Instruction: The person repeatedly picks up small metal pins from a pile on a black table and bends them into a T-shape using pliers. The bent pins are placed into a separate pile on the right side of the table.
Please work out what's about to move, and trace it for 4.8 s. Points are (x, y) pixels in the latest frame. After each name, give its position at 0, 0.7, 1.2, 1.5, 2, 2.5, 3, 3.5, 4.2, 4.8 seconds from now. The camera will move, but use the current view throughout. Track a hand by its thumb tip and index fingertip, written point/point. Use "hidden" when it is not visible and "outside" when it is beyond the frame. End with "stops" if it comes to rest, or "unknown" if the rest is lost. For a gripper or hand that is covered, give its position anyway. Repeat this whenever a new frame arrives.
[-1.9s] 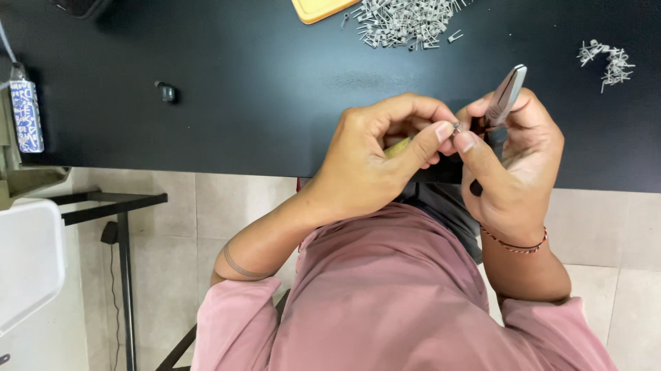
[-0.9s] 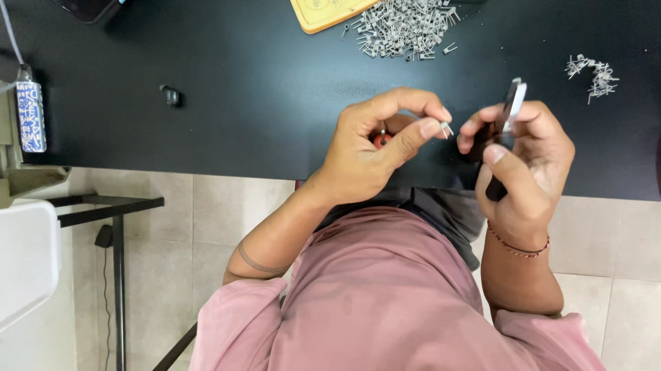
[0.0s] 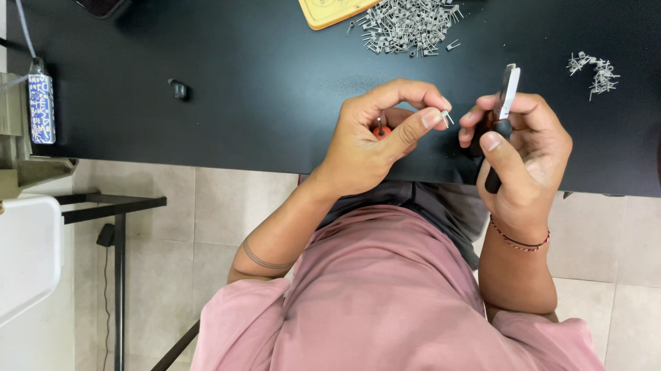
black-handled flat-nose pliers: (500, 122) (496, 124) (491, 125) (481, 149) (469, 162) (469, 162) (474, 162) (474, 163) (460, 167) (471, 170)
small coiled metal pin: (445, 115) (444, 117) (444, 115) (439, 116) (443, 128) (441, 126) (438, 123) (438, 123) (439, 127) (441, 132)
right hand: (483, 133)/(484, 109) (479, 137)/(483, 111) (474, 144)/(479, 105) (460, 161)/(485, 118) (458, 156)/(474, 135) (461, 157)/(473, 136) (461, 161)/(480, 138) (460, 161)/(479, 137) (451, 163)/(463, 141) (460, 168)/(477, 147)

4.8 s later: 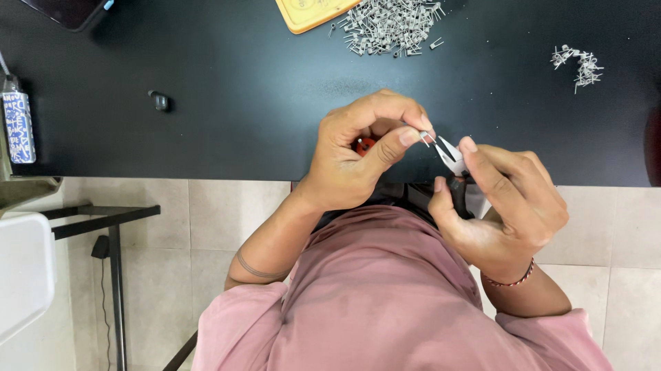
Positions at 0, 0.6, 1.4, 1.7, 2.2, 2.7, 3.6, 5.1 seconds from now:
black-handled flat-nose pliers: (459, 171) (493, 149) (611, 75) (586, 84) (606, 108) (553, 132) (481, 138) (485, 140)
small yellow screwdriver with red collar: (365, 146) (351, 109) (376, 103) (385, 97) hidden hidden hidden (410, 125)
small coiled metal pin: hidden hidden hidden hidden (538, 107) (493, 127) (445, 97) (450, 104)
left hand: (414, 132)/(421, 126) (390, 76)/(370, 10) (403, 104)/(410, 67) (406, 103)/(407, 52) (447, 132)/(471, 94) (472, 146)/(489, 113) (430, 114)/(441, 88) (440, 125)/(438, 99)
right hand: (448, 168)/(464, 148) (478, 155)/(504, 124) (598, 74)/(578, 62) (570, 78)/(556, 72) (535, 104)/(546, 106) (481, 131)/(504, 125) (462, 140)/(471, 111) (467, 140)/(471, 116)

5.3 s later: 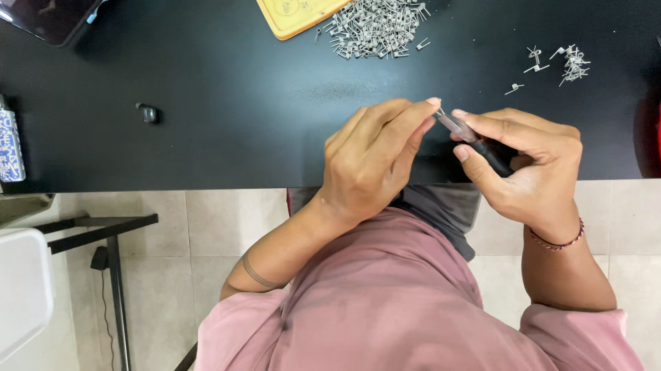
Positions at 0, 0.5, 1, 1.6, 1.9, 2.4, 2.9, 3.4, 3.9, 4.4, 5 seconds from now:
black-handled flat-nose pliers: (473, 140) (475, 149) (468, 152) (478, 166) (491, 176) (487, 169) (484, 171) (473, 158) (465, 153) (461, 125) (472, 131)
small yellow screwdriver with red collar: hidden hidden hidden hidden hidden (397, 161) (398, 192) (375, 157) hidden hidden (380, 145)
small coiled metal pin: (438, 110) (439, 123) (431, 128) (433, 134) (433, 147) (432, 152) (432, 164) (424, 140) (431, 136) (430, 134) (439, 147)
left hand: (424, 118)/(432, 103) (416, 135)/(433, 117) (419, 132)/(437, 124) (415, 133)/(426, 122) (424, 149)/(427, 139) (427, 155)/(419, 148) (422, 164)/(425, 160) (418, 142)/(422, 134) (422, 136)/(428, 134) (421, 135)/(430, 133) (431, 143)/(440, 137)
right hand: (456, 141)/(457, 117) (455, 147)/(458, 125) (448, 150)/(450, 129) (459, 166)/(469, 137) (470, 169)/(484, 142) (465, 161)/(475, 143) (459, 175)/(462, 148) (451, 161)/(459, 134) (447, 155)/(446, 128) (436, 143)/(445, 121) (445, 150)/(454, 129)

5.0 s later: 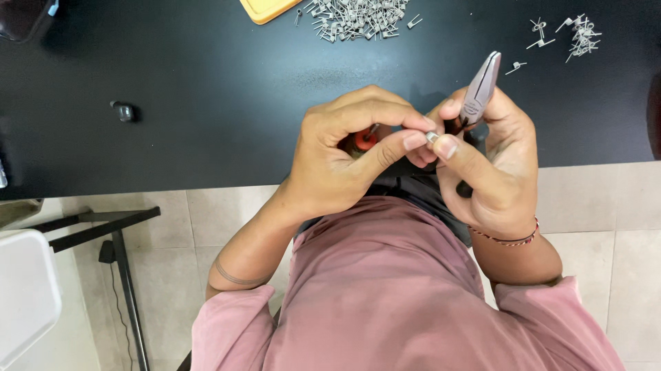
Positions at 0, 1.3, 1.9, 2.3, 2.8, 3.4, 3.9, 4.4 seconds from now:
black-handled flat-nose pliers: (468, 120) (441, 163) (445, 162) (477, 130) (543, 72) (512, 133) (457, 130) (452, 127)
small yellow screwdriver with red collar: (365, 140) (363, 125) (365, 128) (338, 95) (375, 107) (423, 140) (366, 121) hidden
small coiled metal pin: (432, 137) (416, 123) (420, 128) (411, 87) (401, 37) stops
small coiled metal pin: (516, 66) (516, 66) (516, 66) (516, 66) (512, 68) (460, 116) (404, 91) (404, 85)
left hand: (421, 137)/(430, 129) (402, 120)/(410, 113) (405, 124)/(414, 120) (372, 70)/(362, 8) (393, 108)/(404, 56) (439, 136)/(448, 116) (394, 110)/(405, 85) (394, 95)/(398, 77)
right hand: (438, 141)/(447, 117) (430, 153)/(444, 131) (431, 153)/(452, 134) (464, 136)/(487, 101) (524, 68)/(528, 80) (457, 118)/(470, 120) (435, 132)/(441, 95) (434, 131)/(434, 101)

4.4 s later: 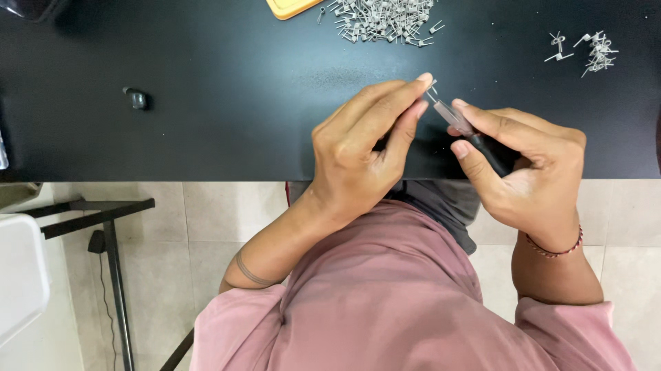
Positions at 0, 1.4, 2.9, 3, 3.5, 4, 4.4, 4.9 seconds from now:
black-handled flat-nose pliers: (471, 134) (478, 135) (474, 146) (472, 145) (500, 174) (501, 171) (498, 162) (493, 164)
small yellow screwdriver with red collar: hidden (391, 152) (393, 134) (396, 134) (401, 142) (405, 151) (409, 159) (402, 198)
small coiled metal pin: (430, 90) (434, 105) (433, 119) (431, 118) (456, 144) (465, 146) (455, 145) (452, 161)
left hand: (419, 99)/(426, 82) (412, 118)/(436, 103) (429, 116)/(438, 107) (423, 113)/(431, 104) (427, 143)/(443, 128) (442, 147)/(445, 140) (437, 148)/(433, 145) (431, 163)/(433, 158)
right hand: (453, 137)/(455, 107) (458, 140)/(460, 113) (454, 148)/(454, 123) (453, 151)/(455, 122) (482, 169)/(498, 139) (479, 161)/(498, 140) (475, 150)/(488, 133) (464, 159)/(472, 137)

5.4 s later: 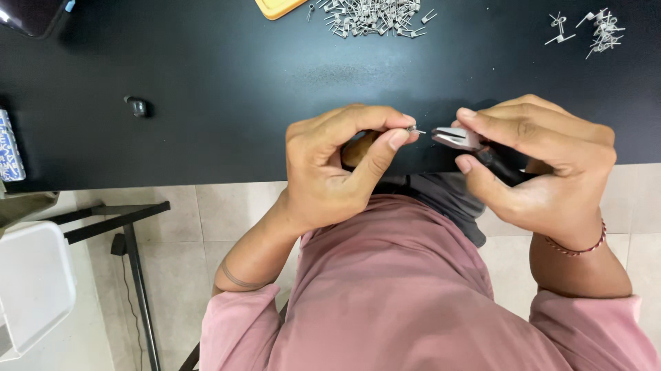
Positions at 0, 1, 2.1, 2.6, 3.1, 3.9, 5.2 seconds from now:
black-handled flat-nose pliers: (479, 147) (471, 112) (459, 164) (457, 164) (451, 167) (500, 87) (517, 80)
small yellow screwdriver with red collar: (362, 149) hidden (354, 135) (357, 137) (360, 134) (368, 139) (390, 153)
small coiled metal pin: (413, 129) (422, 119) (413, 132) (419, 138) (421, 132) (422, 133) (435, 137)
red-handled snips: hidden hidden hidden hidden hidden outside (452, 183)
left hand: (402, 130)/(404, 125) (413, 122)/(420, 115) (404, 129)/(408, 123) (411, 135)/(416, 130) (410, 128)/(413, 123) (409, 133)/(414, 128) (422, 144)/(421, 138)
right hand: (459, 144)/(464, 120) (454, 130)/(454, 103) (450, 151)/(463, 134) (456, 145)/(458, 133) (449, 153)/(454, 136) (489, 101)/(507, 70) (463, 213)/(420, 177)

